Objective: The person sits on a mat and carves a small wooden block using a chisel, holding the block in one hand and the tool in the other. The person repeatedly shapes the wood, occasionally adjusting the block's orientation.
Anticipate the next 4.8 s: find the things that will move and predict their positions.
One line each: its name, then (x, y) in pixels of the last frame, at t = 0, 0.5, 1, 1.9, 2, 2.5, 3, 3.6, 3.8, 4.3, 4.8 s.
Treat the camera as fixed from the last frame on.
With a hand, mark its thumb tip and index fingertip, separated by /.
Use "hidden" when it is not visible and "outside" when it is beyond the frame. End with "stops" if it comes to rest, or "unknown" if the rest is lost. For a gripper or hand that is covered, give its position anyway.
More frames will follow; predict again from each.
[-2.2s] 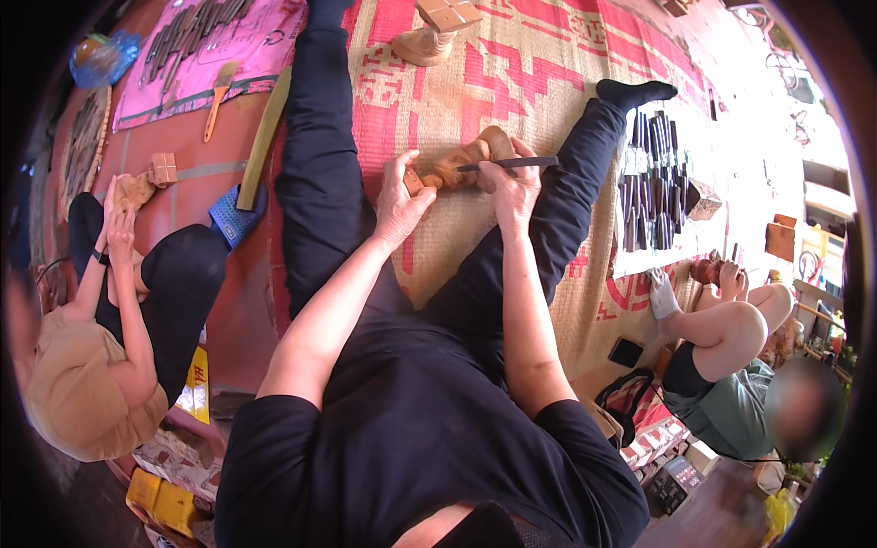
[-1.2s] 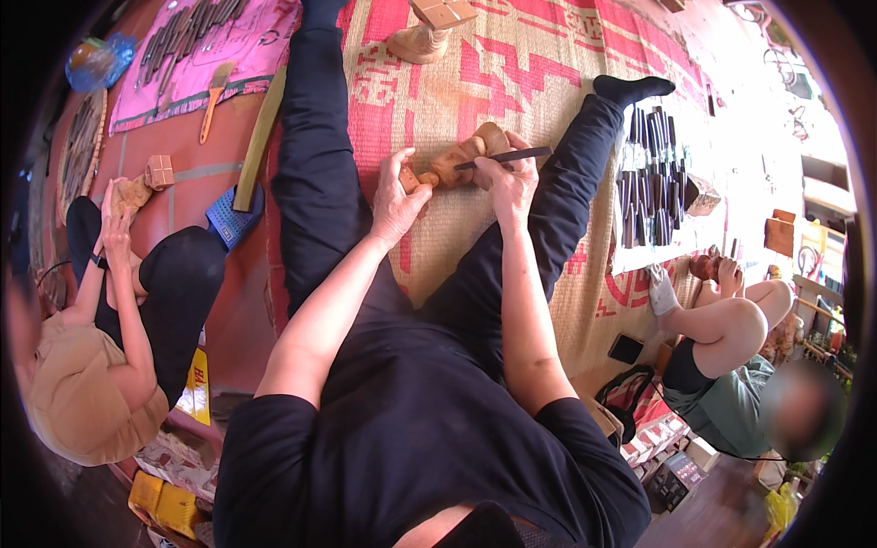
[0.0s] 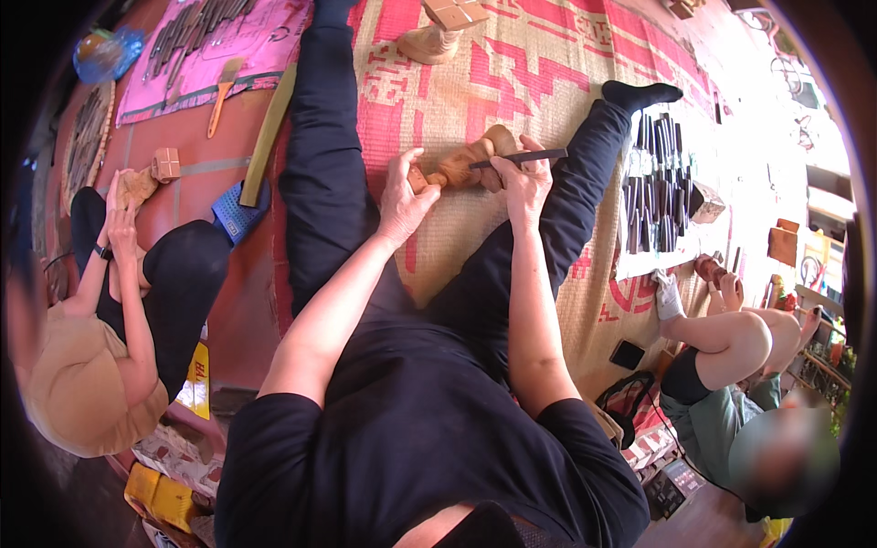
dark metal chisel: (519, 158) (514, 161) (517, 159) (506, 161) (507, 159) (522, 159) (514, 155) (508, 155) (517, 152) (503, 151) (497, 150)
right hand: (492, 159)/(518, 138) (487, 162)/(512, 140) (491, 161)/(521, 139) (484, 161)/(513, 140) (488, 160)/(510, 143) (491, 160)/(508, 148) (491, 157)/(516, 138) (484, 160)/(506, 138) (488, 154)/(499, 145) (479, 155)/(501, 131) (474, 159)/(484, 146)

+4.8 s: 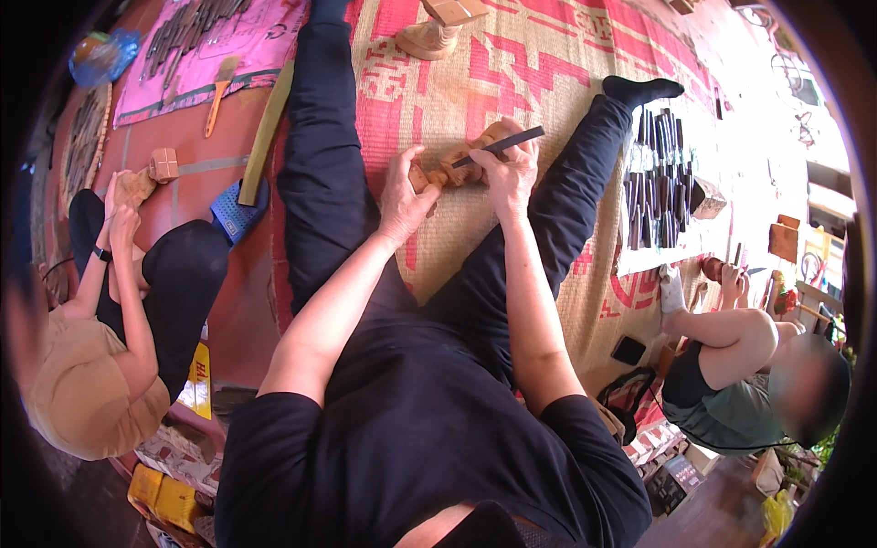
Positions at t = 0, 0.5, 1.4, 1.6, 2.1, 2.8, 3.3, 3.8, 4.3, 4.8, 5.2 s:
dark metal chisel: (499, 147) (512, 142) (512, 143) (502, 145) (516, 147) (516, 153) (511, 155) (513, 163) (510, 161) (520, 164) (523, 163)
right hand: (475, 155)/(486, 142) (484, 149)/(496, 138) (485, 151)/(498, 139) (482, 153)/(495, 141) (485, 151)/(497, 141) (487, 159)/(500, 147) (487, 161)/(499, 152) (486, 163)/(495, 158) (486, 164)/(495, 160) (491, 163)/(503, 158) (494, 163)/(506, 157)

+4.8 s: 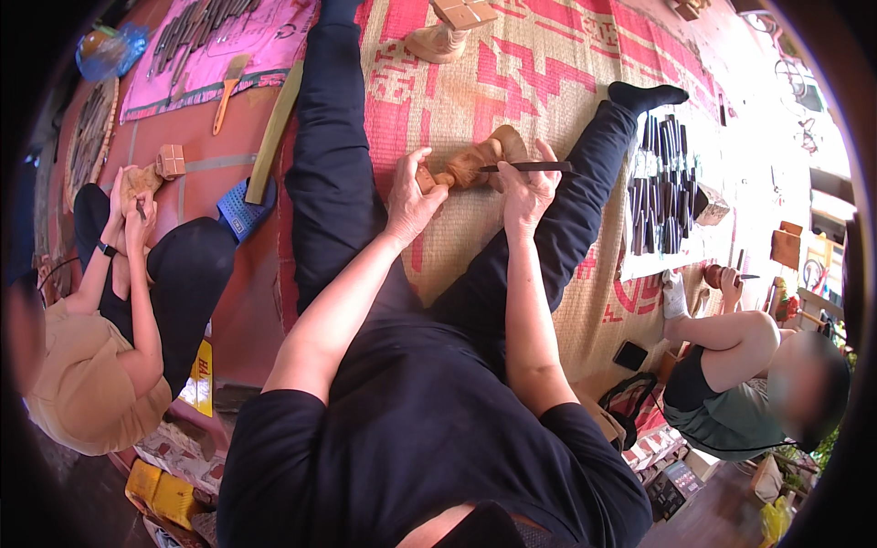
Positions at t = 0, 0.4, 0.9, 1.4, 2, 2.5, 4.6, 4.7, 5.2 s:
dark metal chisel: (525, 167) (527, 166) (513, 161) (517, 149) (502, 146) (495, 153) (510, 146) (510, 146) (491, 147)
left hand: (441, 188)/(426, 150) (441, 187)/(426, 150) (440, 188)/(423, 150) (434, 199)/(421, 152) (430, 208)/(421, 160) stops
right hand: (496, 166)/(508, 161) (499, 166)/(510, 160) (491, 161)/(517, 146) (489, 151)/(507, 139) (477, 155)/(491, 143) (474, 161)/(487, 146) (483, 153)/(492, 137) (482, 154)/(488, 148) (469, 157)/(481, 143)

